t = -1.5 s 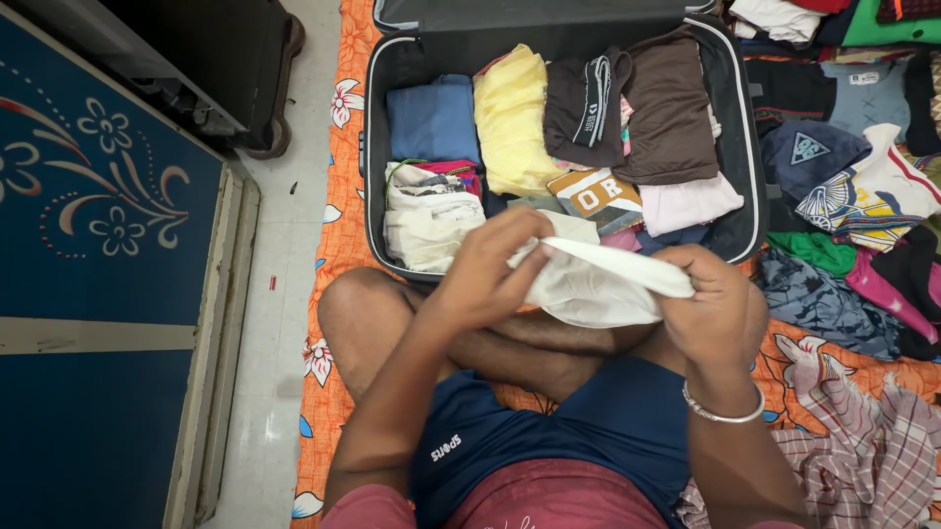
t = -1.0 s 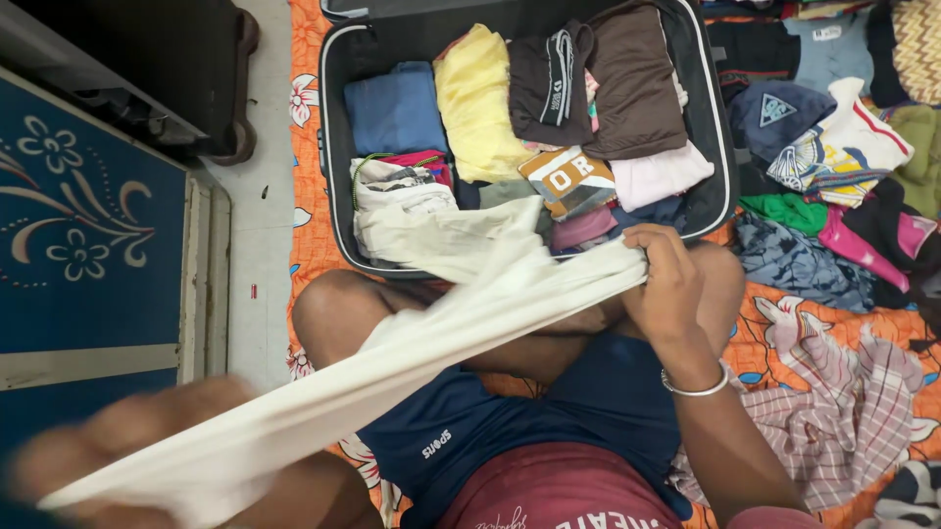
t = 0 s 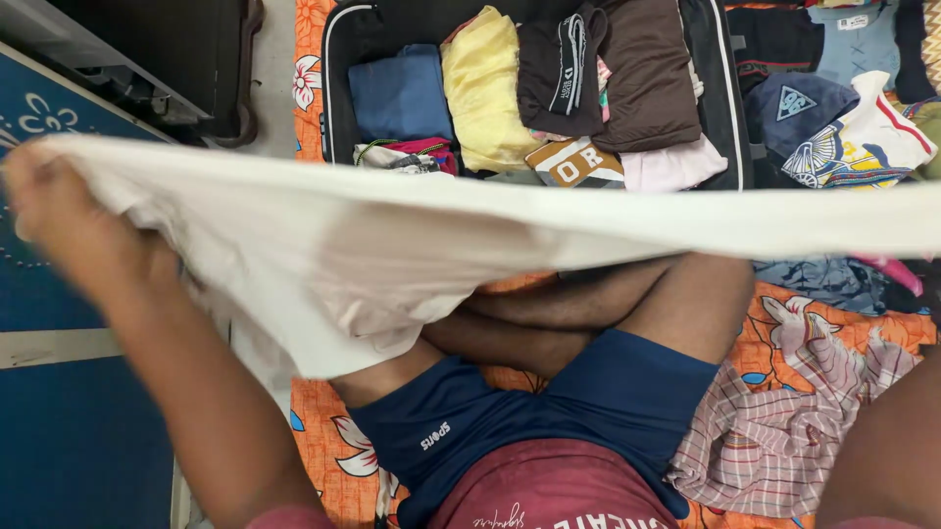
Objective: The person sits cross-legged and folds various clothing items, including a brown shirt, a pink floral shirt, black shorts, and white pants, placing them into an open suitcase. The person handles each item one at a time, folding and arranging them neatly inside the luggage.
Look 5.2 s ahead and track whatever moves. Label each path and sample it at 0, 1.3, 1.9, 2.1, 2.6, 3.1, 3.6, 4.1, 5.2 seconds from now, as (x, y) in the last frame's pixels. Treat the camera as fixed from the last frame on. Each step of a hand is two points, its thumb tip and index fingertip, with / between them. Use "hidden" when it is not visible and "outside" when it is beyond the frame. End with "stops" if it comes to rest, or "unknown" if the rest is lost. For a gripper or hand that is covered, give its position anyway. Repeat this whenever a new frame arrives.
white pants: (426, 235) (451, 195) (438, 176) (436, 181) (420, 182) (439, 205) (444, 212) (451, 214) (481, 188)
left hand: (96, 156)/(98, 150) (297, 132)/(292, 131) (303, 98)/(273, 90) (279, 172)/(260, 169) (286, 280)/(293, 277) (258, 272)/(262, 275) (232, 268)/(239, 270) (245, 261)/(249, 265) (412, 284)/(392, 252)
right hand: (898, 169)/(897, 167) (791, 116)/(788, 110) (781, 70)/(792, 64) (686, 156)/(688, 154) (485, 272)/(475, 253) (611, 304)/(603, 267) (752, 309)/(763, 286) (872, 201)/(888, 196) (722, 264)/(732, 250)

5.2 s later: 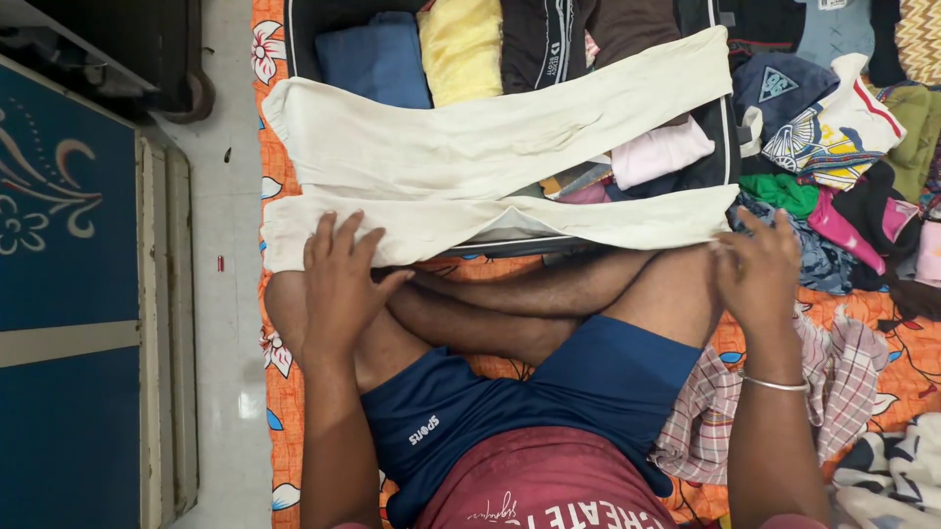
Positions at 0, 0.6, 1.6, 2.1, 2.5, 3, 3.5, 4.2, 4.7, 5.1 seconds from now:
white pants: (470, 169) (496, 165) (493, 151) (490, 148) (487, 150) (500, 141) (497, 149) (491, 148) (483, 148) (475, 142)
left hand: (400, 269)/(379, 235) (336, 185)/(328, 183) (331, 147)/(319, 149) (311, 217)/(287, 203) (245, 185)/(233, 179) (286, 102)/(297, 107) (281, 117)/(295, 123) (271, 119)/(275, 121) (255, 120)/(256, 116) (247, 124)/(249, 125)
right hand: (711, 248)/(722, 234) (899, 133)/(916, 137) (632, 101)/(656, 75) (645, 98)/(660, 95) (649, 95)/(661, 94) (649, 95)/(661, 90) (652, 95)/(661, 76) (647, 92)/(650, 76) (627, 96)/(630, 93) (646, 72)/(648, 68)

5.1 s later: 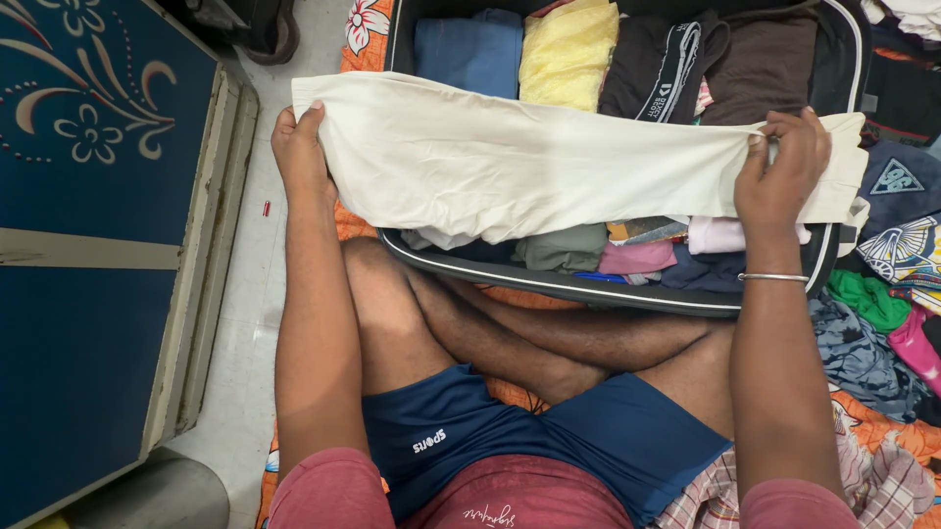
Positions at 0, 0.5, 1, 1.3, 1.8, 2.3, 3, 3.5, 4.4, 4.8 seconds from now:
white pants: (547, 169) (550, 164) (568, 166) (584, 166) (577, 163) stops
left hand: (319, 104)/(321, 105) (321, 104)/(319, 106) (346, 111)/(316, 102) (424, 128)/(400, 96) (464, 181)/(453, 143) stops
right hand: (761, 147)/(765, 143) (747, 146)/(766, 133) (726, 154)/(746, 130) (728, 155)/(747, 146) (858, 149)/(881, 144) (851, 181)/(883, 138) outside (848, 154)/(866, 131) (811, 182)/(823, 165) (872, 174)/(887, 168)

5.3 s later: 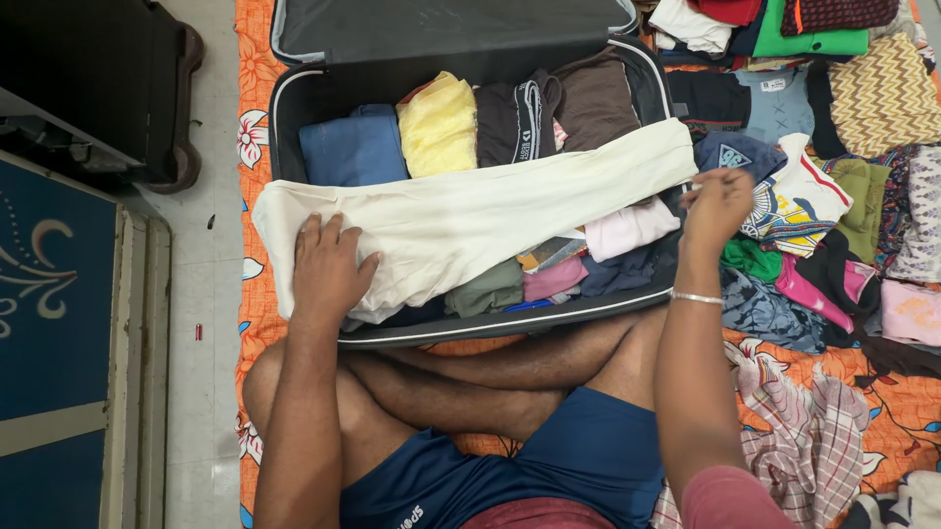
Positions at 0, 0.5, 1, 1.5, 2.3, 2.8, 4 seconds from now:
white pants: (470, 217) (470, 217) (487, 207) (497, 206) (439, 222) (443, 220) (434, 224)
right hand: (708, 180)/(710, 174) (652, 178)/(653, 165) (783, 156)/(752, 127) (815, 152)/(792, 132) (567, 240)/(570, 222) (599, 155)/(633, 132) (557, 197)/(565, 188)

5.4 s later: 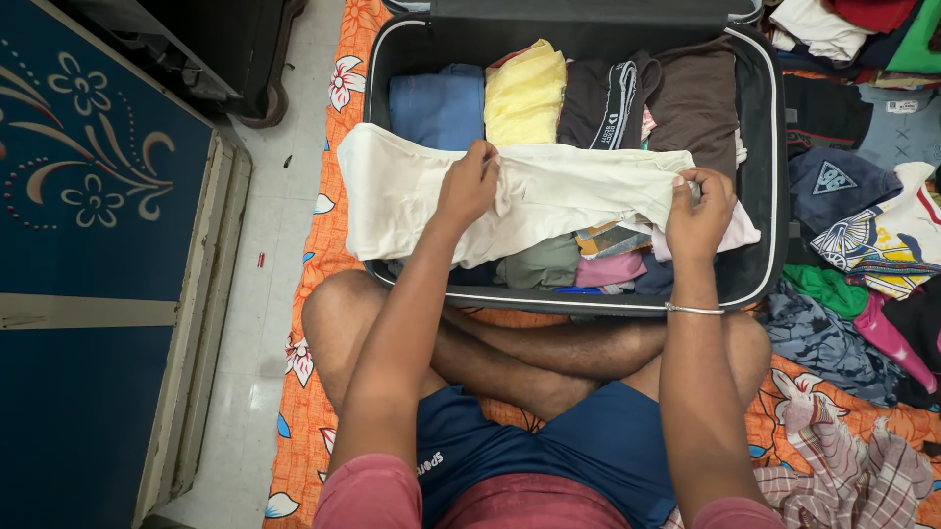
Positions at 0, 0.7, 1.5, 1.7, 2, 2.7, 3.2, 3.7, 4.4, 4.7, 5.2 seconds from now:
white pants: (518, 198) (513, 193) (527, 192) (532, 190) (540, 192) (525, 194) (526, 195) (512, 191) stops
left hand: (496, 159)/(490, 157) (483, 142)/(477, 147) (527, 191)/(520, 162) (528, 187)/(519, 160) (545, 182)/(528, 164) (526, 173)/(513, 174) (534, 184)/(519, 170) (494, 205)/(496, 202) (503, 197)/(500, 186) (490, 169)/(478, 156) (499, 159)/(484, 146)
right hand: (677, 182)/(684, 179) (646, 198)/(656, 180) (647, 195)/(658, 184) (647, 196)/(658, 185) (649, 196)/(659, 185) (654, 193)/(665, 185) (682, 184)/(696, 180) (634, 209)/(633, 184) (682, 179)/(688, 173) (677, 184)/(688, 172) (668, 188)/(680, 184)

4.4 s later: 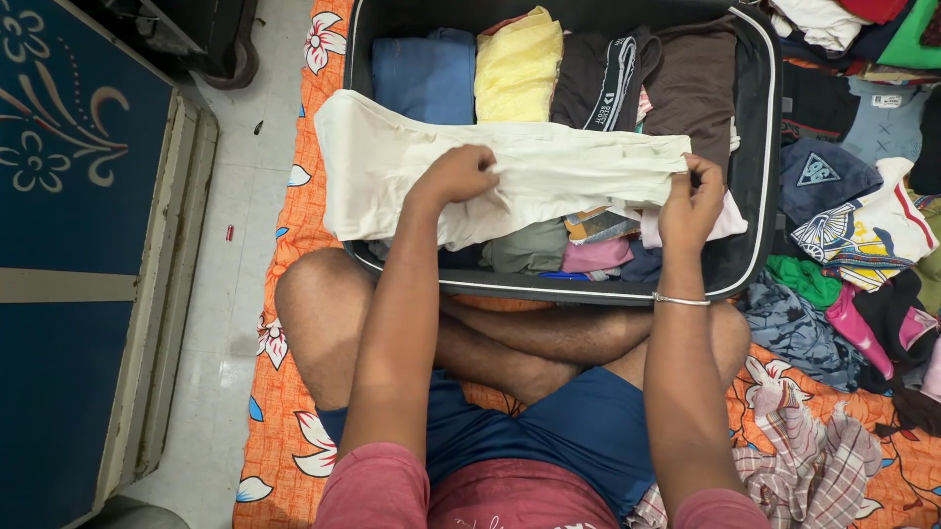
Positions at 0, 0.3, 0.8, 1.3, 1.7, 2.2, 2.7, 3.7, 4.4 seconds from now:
white pants: (504, 176) (501, 176) (501, 175) (476, 181) (460, 185) (464, 185) (480, 177) (537, 190) (533, 187)
left hand: (495, 180)/(491, 168) (482, 149)/(470, 135) (493, 139)/(477, 124) (476, 110)/(476, 138) (506, 153)/(483, 145) (502, 148)/(489, 147) (496, 143)/(483, 139) (528, 156)/(512, 163) (463, 163)/(454, 121)
right hand: (679, 169)/(684, 163) (672, 174)/(684, 162) (662, 176)/(674, 173) (567, 166)/(581, 150) (557, 173)/(563, 164) (563, 188)/(587, 172) (594, 175)/(601, 169) (594, 196)/(610, 188) (590, 211)/(615, 193)

